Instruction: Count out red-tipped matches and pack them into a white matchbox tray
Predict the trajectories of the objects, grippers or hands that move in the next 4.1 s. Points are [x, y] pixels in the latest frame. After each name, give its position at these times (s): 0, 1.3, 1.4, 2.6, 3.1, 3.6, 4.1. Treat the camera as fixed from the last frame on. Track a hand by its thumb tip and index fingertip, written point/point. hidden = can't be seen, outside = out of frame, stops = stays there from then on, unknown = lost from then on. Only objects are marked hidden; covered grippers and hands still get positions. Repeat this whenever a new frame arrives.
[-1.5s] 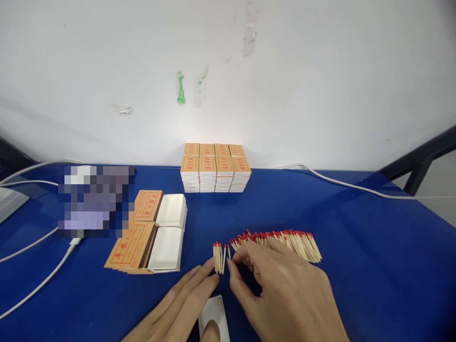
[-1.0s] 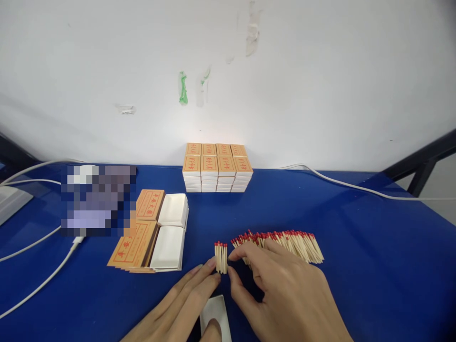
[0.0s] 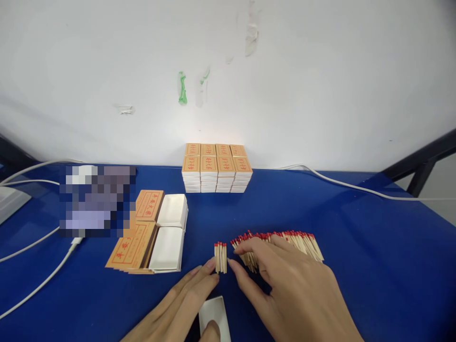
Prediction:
left hand: [208, 307]/[230, 275] [208, 315]/[228, 277] [208, 318]/[229, 279] unknown
right hand: [241, 256]/[241, 259] [250, 256]/[238, 258] [248, 256]/[243, 268] [234, 274]/[239, 263] [233, 267]/[238, 266] [235, 251]/[239, 262] [241, 253]/[241, 261]

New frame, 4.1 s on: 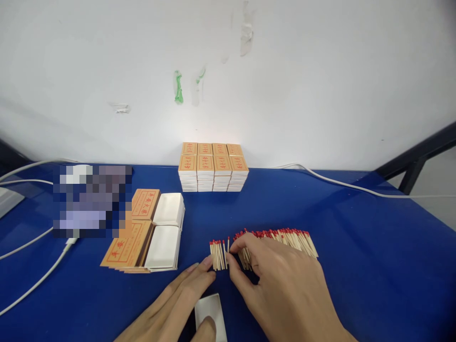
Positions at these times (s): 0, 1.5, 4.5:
left hand: [198, 291]/[226, 262] [199, 311]/[221, 280] unknown
right hand: [238, 251]/[237, 259] [252, 245]/[250, 263] [248, 250]/[246, 265]

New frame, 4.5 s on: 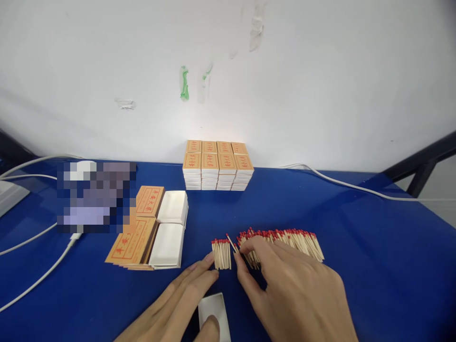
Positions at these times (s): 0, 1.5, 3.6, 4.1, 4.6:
right hand: [253, 250]/[251, 265] [242, 256]/[243, 269] [245, 256]/[246, 270] [236, 250]/[239, 269] [259, 248]/[249, 254]

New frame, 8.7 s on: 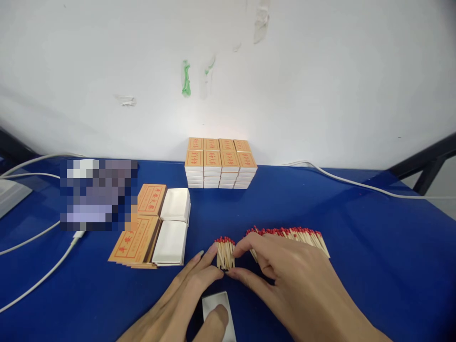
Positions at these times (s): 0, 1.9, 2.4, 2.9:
right hand: [236, 266]/[238, 259] [236, 248]/[240, 262] [236, 250]/[243, 271] [231, 251]/[238, 269]

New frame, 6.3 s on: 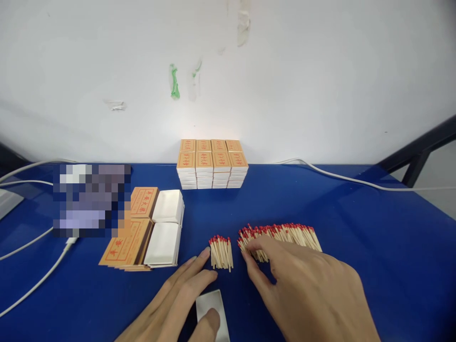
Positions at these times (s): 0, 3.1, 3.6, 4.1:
right hand: [265, 248]/[257, 261] [231, 272]/[219, 231] [229, 265]/[220, 240] [249, 255]/[245, 265]

